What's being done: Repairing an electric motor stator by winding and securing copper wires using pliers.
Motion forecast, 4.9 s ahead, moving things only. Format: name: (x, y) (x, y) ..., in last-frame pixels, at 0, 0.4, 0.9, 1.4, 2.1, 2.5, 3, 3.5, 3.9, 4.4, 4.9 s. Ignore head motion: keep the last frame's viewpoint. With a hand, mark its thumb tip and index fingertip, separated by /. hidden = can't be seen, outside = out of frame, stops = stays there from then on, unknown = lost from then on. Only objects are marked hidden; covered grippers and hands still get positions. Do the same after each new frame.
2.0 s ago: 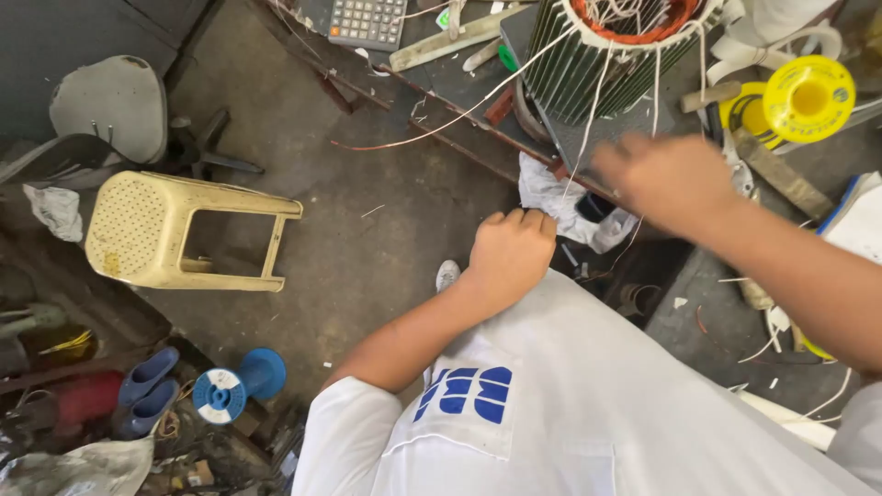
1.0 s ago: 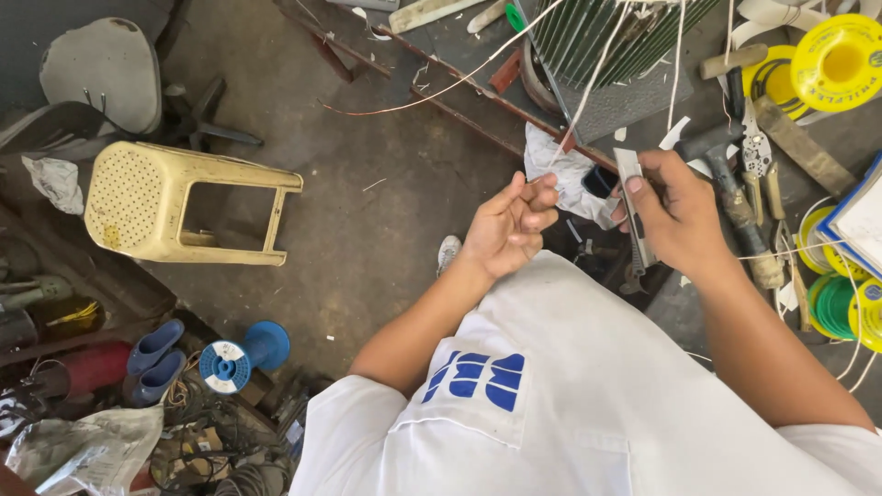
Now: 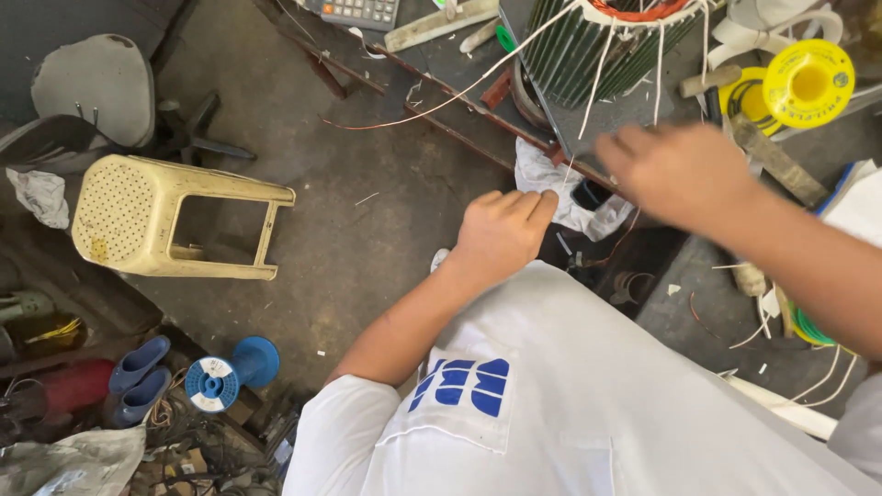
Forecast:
grey utility knife: hidden hidden (566, 197) hidden hidden hidden (553, 148) (539, 200) (536, 206) (523, 220) (509, 235)
left hand: (526, 210)/(544, 205) (521, 210)/(536, 209) (538, 213)/(548, 205) (544, 213)/(555, 214) (549, 223)/(558, 224) (504, 208)/(522, 218) (520, 194)/(529, 205) (523, 205)/(534, 219) (522, 210)/(535, 225) (524, 208)/(536, 225) (483, 249)/(492, 259)
right hand: (628, 161)/(621, 154) (613, 207)/(579, 181) (604, 176)/(595, 165) (605, 164)/(601, 149) (575, 226)/(568, 219) (598, 203)/(597, 198) (568, 166)/(564, 163) (547, 208)/(538, 202) (547, 214)/(539, 207) (551, 180)/(548, 176) (520, 241)/(511, 237)

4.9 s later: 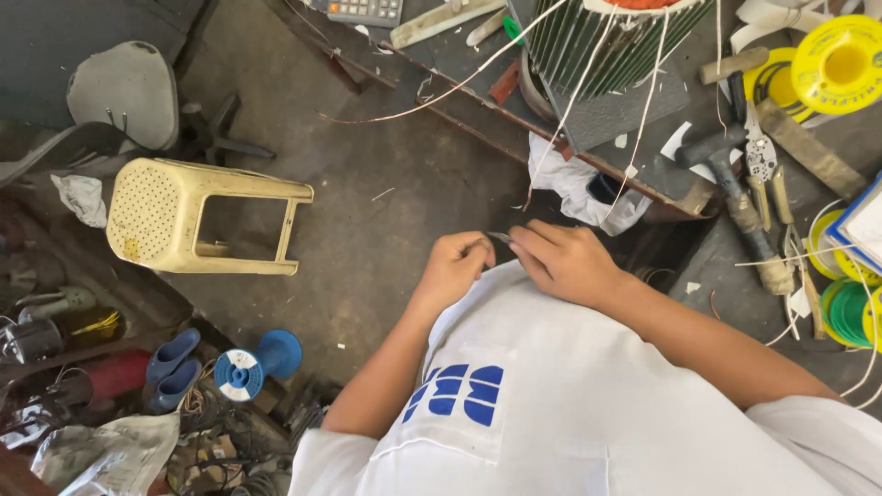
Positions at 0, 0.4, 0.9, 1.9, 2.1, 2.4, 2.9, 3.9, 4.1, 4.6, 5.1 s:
grey utility knife: (506, 238) (650, 242) (572, 202) (644, 232) (657, 237) (636, 261) (623, 228) hidden hidden (667, 225) (619, 279)
green finned motor stator with copper windings and lead wires: (616, 33) (616, 33) (616, 33) (616, 33) (616, 33) (616, 33) (616, 33) (616, 33) (616, 33) (616, 33) outside
dark grey square base plate: (606, 106) (606, 106) (606, 106) (606, 106) (606, 106) (606, 106) (606, 106) (606, 106) (606, 106) (606, 106) (576, 77)
left hand: (483, 250)/(493, 261) (520, 199)/(548, 189) (523, 214)/(529, 236) (526, 249)/(522, 254) (469, 209)/(502, 241) (508, 182)/(546, 172) (524, 166)/(510, 175) (496, 185)/(489, 190) (488, 182)/(482, 191) (428, 212)/(425, 213) (583, 103)/(557, 29)
right hand: (517, 244)/(508, 240) (666, 218)/(658, 212) (590, 206)/(599, 201) (563, 255)/(562, 250) (652, 204)/(641, 202) (635, 227)/(626, 227) (619, 218)/(625, 206) (565, 137)/(567, 131) (552, 166)/(548, 154) (696, 181)/(681, 191) (630, 237)/(632, 225)

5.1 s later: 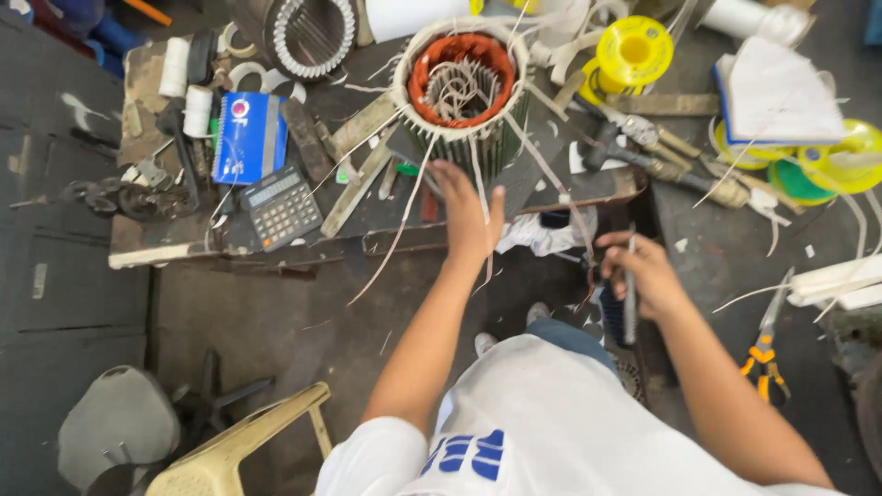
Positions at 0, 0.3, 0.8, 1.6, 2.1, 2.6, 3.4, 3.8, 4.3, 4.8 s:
grey utility knife: (630, 287) (632, 291) (532, 247) hidden hidden hidden hidden hidden (533, 298) (564, 314)
green finned motor stator with copper windings and lead wires: (463, 99) (474, 119) (475, 133) stops
dark grey square base plate: (475, 172) (500, 183) (483, 200) stops
left hand: (500, 193)/(445, 163) (442, 218)/(446, 204) (513, 338)/(530, 353) (449, 357)/(460, 360) (447, 366)/(448, 357) (450, 366)/(450, 379) (434, 363)/(435, 372) (425, 362)/(430, 358) (400, 367)/(410, 359) (376, 308)/(407, 300)
right hand: (610, 251)/(603, 241) (609, 248)/(600, 247) (533, 248)/(539, 245) (497, 299)/(503, 299) (500, 259)/(502, 263) (490, 282)/(495, 284) (462, 320)/(461, 315) (469, 279)/(472, 283) (527, 307)/(528, 311) (544, 304)/(540, 310)

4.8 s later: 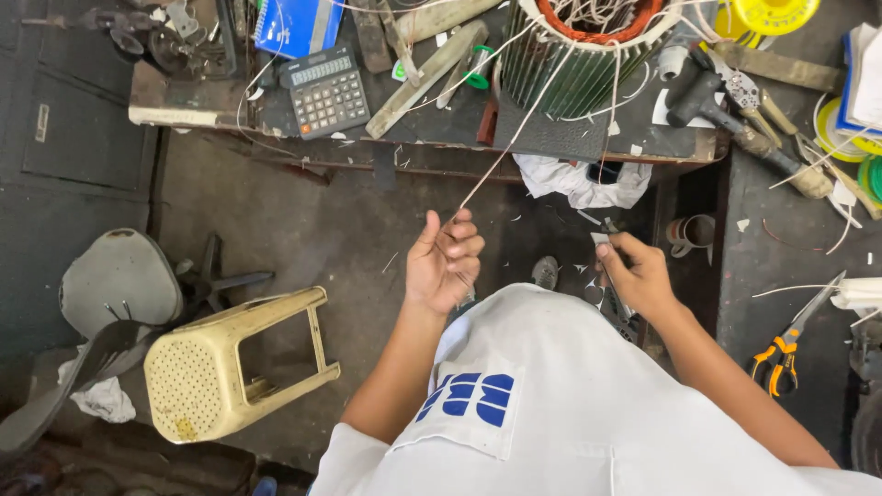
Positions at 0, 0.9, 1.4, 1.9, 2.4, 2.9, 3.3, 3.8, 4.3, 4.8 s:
grey utility knife: (609, 265) hidden hidden (584, 243) (647, 314) (763, 224) (789, 230) (782, 235) stops
wire stripper pliers with beige handles: (746, 95) (746, 95) (746, 95) (746, 95) (746, 95) (746, 95) (746, 95) (745, 95) (670, 160) (574, 244)
left hand: (430, 215)/(467, 213) (525, 281)/(525, 290) (500, 279)/(499, 290) (430, 302)/(439, 296) (548, 255)/(557, 244) (540, 252)/(535, 245) (470, 332)/(469, 336) (608, 286)/(612, 271) (492, 248)/(491, 242) (491, 261)/(498, 258)
right hand: (599, 249)/(593, 254) (580, 226)/(580, 223) (550, 260)/(551, 253) (581, 254)/(585, 254) (649, 293)/(637, 293) (770, 238)/(775, 213) (778, 263)/(792, 244) (757, 123)/(770, 101) (790, 143)/(794, 162) (597, 267)/(620, 276)

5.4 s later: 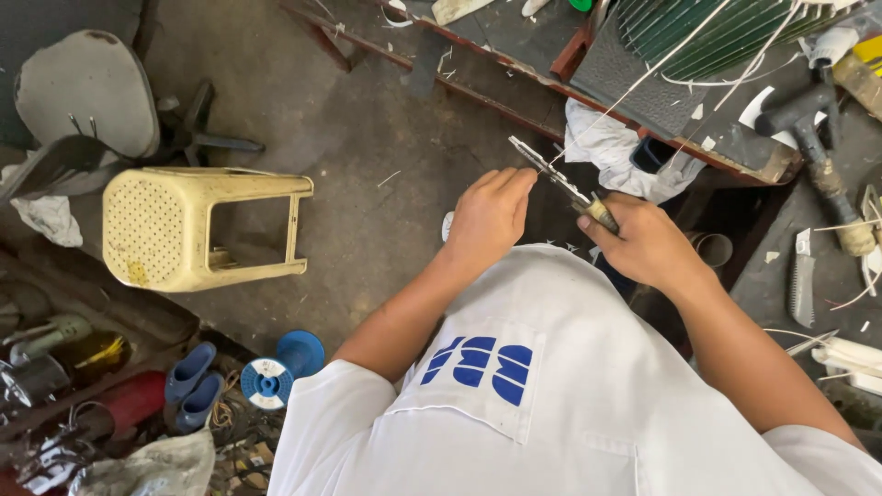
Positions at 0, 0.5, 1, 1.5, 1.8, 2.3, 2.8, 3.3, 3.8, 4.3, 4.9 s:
wire stripper pliers with beige handles: (571, 190) (516, 199) (514, 101) (516, 78) (513, 62) (503, 88) outside outside outside outside outside
left hand: (525, 188)/(536, 179) outside (452, 9)/(465, 18) (476, 5)/(482, 13) (476, 28)/(474, 39) outside outside outside outside outside outside
right hand: (586, 221)/(596, 231) (523, 221)/(539, 236) (506, 146)/(503, 155) (503, 125)/(502, 137) (503, 112)/(520, 142) (497, 122)/(499, 144) (483, 10)/(487, 25) outside/(443, 22) outside outside/(440, 5) outside

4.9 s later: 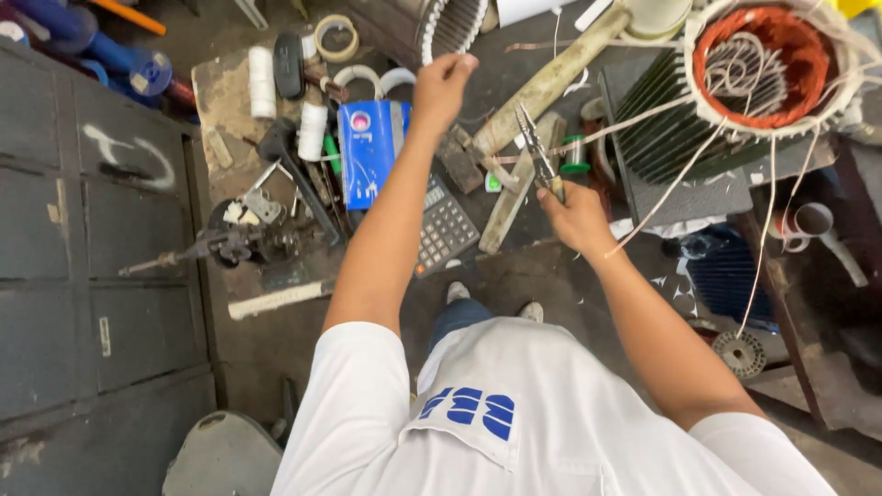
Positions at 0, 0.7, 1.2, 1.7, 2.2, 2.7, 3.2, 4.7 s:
wire stripper pliers with beige handles: (542, 157) (535, 93) (527, 98) (526, 224) (751, 370) (843, 304) outside outside
green finned motor stator with copper windings and lead wires: (724, 90) (724, 90) (724, 90) (724, 90) (724, 90) (724, 90) (719, 97) (771, 147)
dark grey square base plate: (678, 179) (678, 179) (678, 179) (678, 179) (678, 179) (678, 179) (684, 194) (752, 207)
left hand: (470, 61)/(476, 63) (510, 52)/(510, 57) (510, 71)/(509, 77) (447, 139)/(452, 86) (745, 275)/(749, 264) (704, 268)/(722, 255) (689, 249)/(707, 215) outside
right hand: (542, 191)/(560, 211) (526, 131)/(533, 154) (520, 128)/(530, 156) (532, 250)/(540, 267) (747, 403)/(751, 427) (822, 326)/(828, 354) outside outside

